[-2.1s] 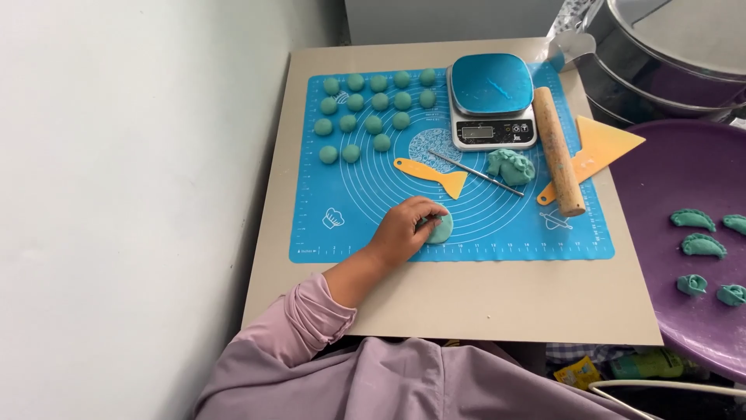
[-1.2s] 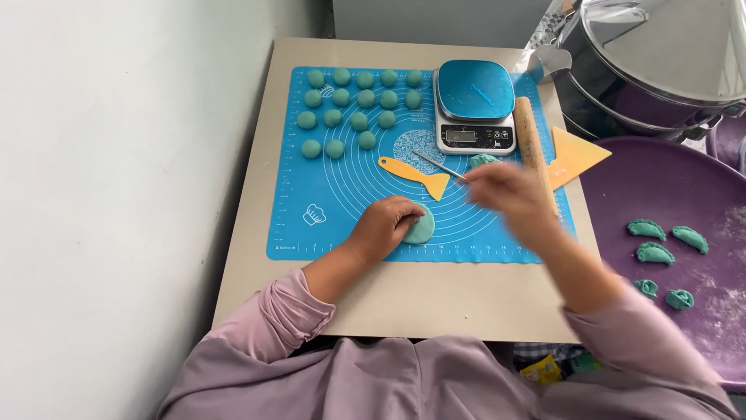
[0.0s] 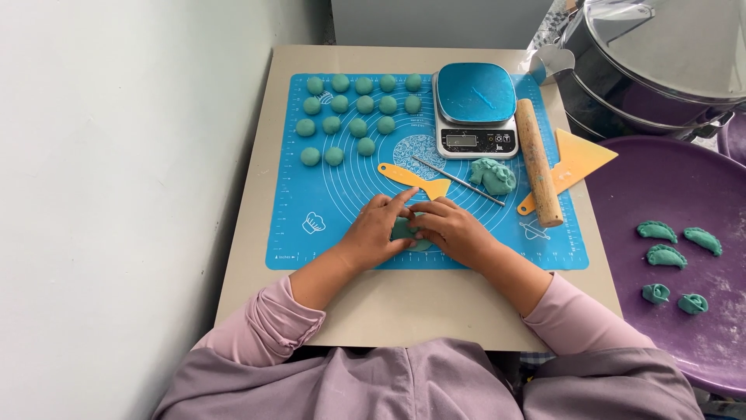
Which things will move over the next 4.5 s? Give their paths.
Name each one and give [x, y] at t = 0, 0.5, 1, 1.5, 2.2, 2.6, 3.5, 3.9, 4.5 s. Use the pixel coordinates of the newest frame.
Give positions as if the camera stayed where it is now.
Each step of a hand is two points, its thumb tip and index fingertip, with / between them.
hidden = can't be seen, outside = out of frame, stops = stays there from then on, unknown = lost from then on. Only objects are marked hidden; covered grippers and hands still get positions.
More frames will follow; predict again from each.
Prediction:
left hand: [411, 243]/[416, 193] [426, 232]/[427, 217] [424, 228]/[424, 236] [419, 219]/[428, 222] [425, 225]/[434, 220] [419, 217]/[426, 209] [424, 230]/[429, 224] [414, 220]/[421, 222] [418, 222]/[428, 214]
right hand: [415, 232]/[408, 224] [419, 225]/[418, 221] [415, 237]/[417, 222] [421, 228]/[420, 216] [422, 225]/[422, 218] [423, 219]/[420, 211] [420, 222]/[426, 223] [416, 230]/[418, 215] [423, 219]/[418, 217]

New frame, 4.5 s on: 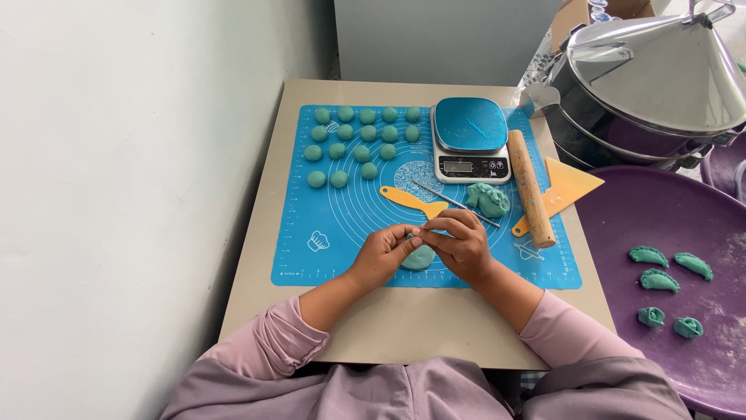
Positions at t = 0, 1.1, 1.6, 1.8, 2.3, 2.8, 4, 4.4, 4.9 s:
left hand: [418, 237]/[427, 230] [412, 227]/[414, 237] [415, 229]/[416, 220] [417, 230]/[425, 228] [427, 243]/[435, 246] [424, 239]/[426, 244] [420, 242]/[423, 235] [418, 233]/[422, 241] [427, 245]/[439, 247]
right hand: [423, 235]/[418, 233] [420, 242]/[412, 220] [417, 235]/[410, 217] [420, 239]/[418, 227] [418, 248]/[427, 241] [415, 245]/[418, 235] [415, 242]/[422, 234] [412, 243]/[416, 231] [417, 245]/[421, 238]

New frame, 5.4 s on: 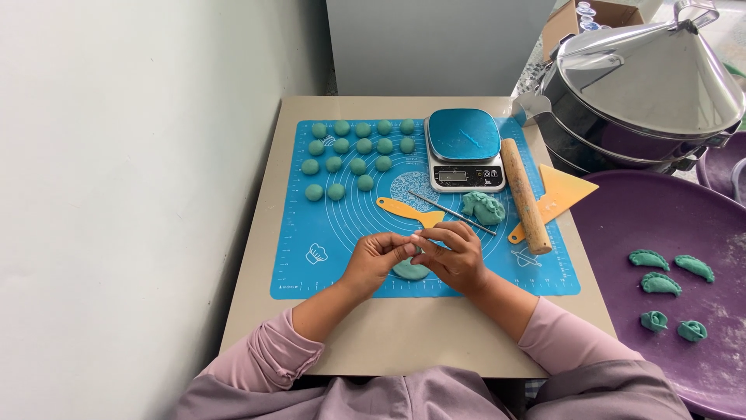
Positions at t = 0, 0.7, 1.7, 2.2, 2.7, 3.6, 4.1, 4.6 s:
tiny piece of teal dough: [416, 249] [402, 237] [411, 246] [416, 251] stops
left hand: [418, 245]/[420, 239] [410, 244]/[408, 221] [427, 263]/[428, 250] [415, 245]/[418, 253] [416, 253]/[426, 254] [426, 263]/[423, 255] [421, 255]/[425, 255] [419, 254]/[425, 252]

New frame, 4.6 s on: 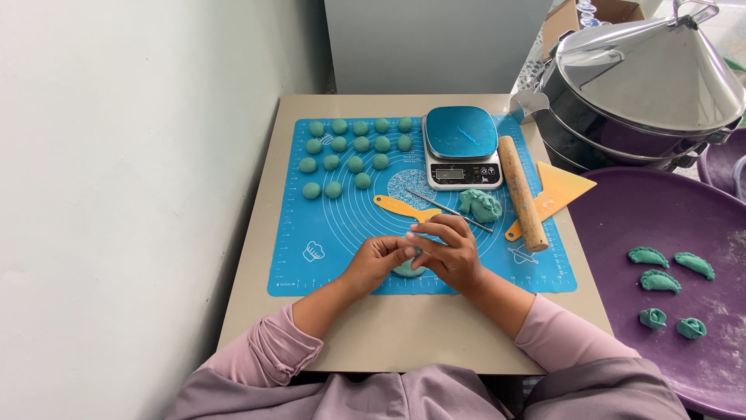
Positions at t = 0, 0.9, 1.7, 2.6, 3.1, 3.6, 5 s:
left hand: [415, 249]/[422, 248] [390, 234]/[393, 227] [394, 247]/[399, 236] [404, 262]/[409, 242] [411, 258]/[410, 255] [407, 247]/[412, 238] [394, 265]/[407, 234]
right hand: [406, 261]/[408, 240] [414, 257]/[406, 251] [409, 258]/[406, 251] [422, 249]/[407, 234] [426, 241]/[416, 236] [424, 253]/[420, 250] [437, 238]/[426, 221]

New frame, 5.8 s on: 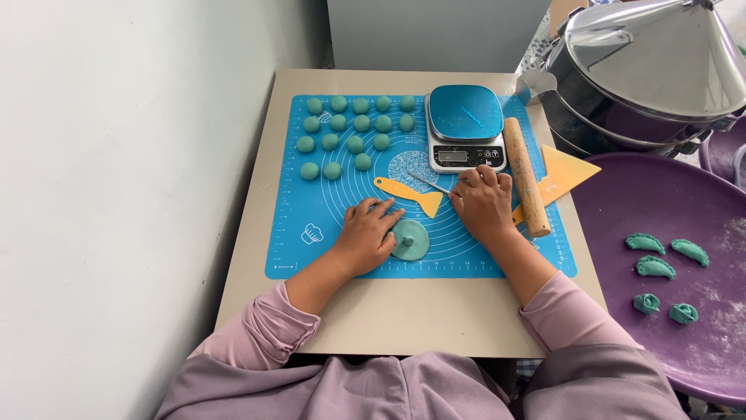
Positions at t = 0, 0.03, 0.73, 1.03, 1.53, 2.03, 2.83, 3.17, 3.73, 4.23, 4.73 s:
small yellow plastic spatula: [409, 194] [409, 194] [410, 193] [416, 199] [428, 198] [447, 175] [444, 197] [439, 200] [433, 204] [428, 210] [422, 210]
left hand: [389, 235]/[402, 213] [389, 235]/[402, 213] [404, 243]/[412, 222] [407, 246]/[414, 227] [412, 243]/[411, 234] [410, 245]/[415, 237] [410, 255]/[410, 232] [411, 255]/[410, 227] [408, 249]/[410, 227] [405, 245]/[406, 234] [405, 243]/[406, 236]
right hand: [450, 193]/[457, 192] [451, 192]/[457, 192] [416, 201]/[421, 192] [423, 202]/[428, 195] [433, 208]/[427, 186] [445, 188]/[444, 171] [435, 205]/[445, 182] [432, 209]/[440, 185] [430, 210]/[436, 190] [425, 214]/[429, 201] [418, 218]/[423, 200]

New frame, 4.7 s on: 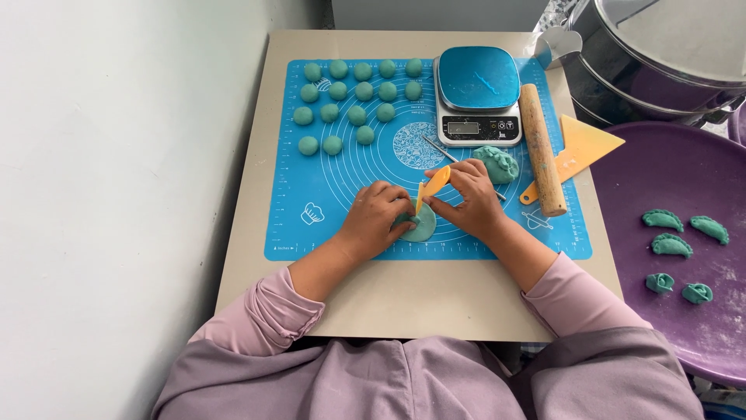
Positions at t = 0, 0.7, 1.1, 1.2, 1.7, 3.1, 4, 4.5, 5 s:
small yellow plastic spatula: [429, 190] [422, 188] [420, 184] [420, 184] [430, 171] [473, 194] [455, 204] [451, 210] [451, 210]
left hand: [410, 223]/[411, 215] [414, 229]/[412, 215] [413, 230]/[412, 215] [414, 230]/[412, 215] [414, 232]/[414, 214] [416, 234]/[416, 207] [419, 239]/[417, 203] [417, 232]/[419, 207] [416, 224]/[420, 216]
right hand: [424, 197]/[430, 177] [416, 199]/[421, 180] [417, 196]/[417, 178] [416, 195]/[417, 177] [424, 180]/[429, 165] [452, 204]/[453, 190] [447, 213]/[450, 212] [445, 220]/[448, 215] [446, 220]/[446, 213]

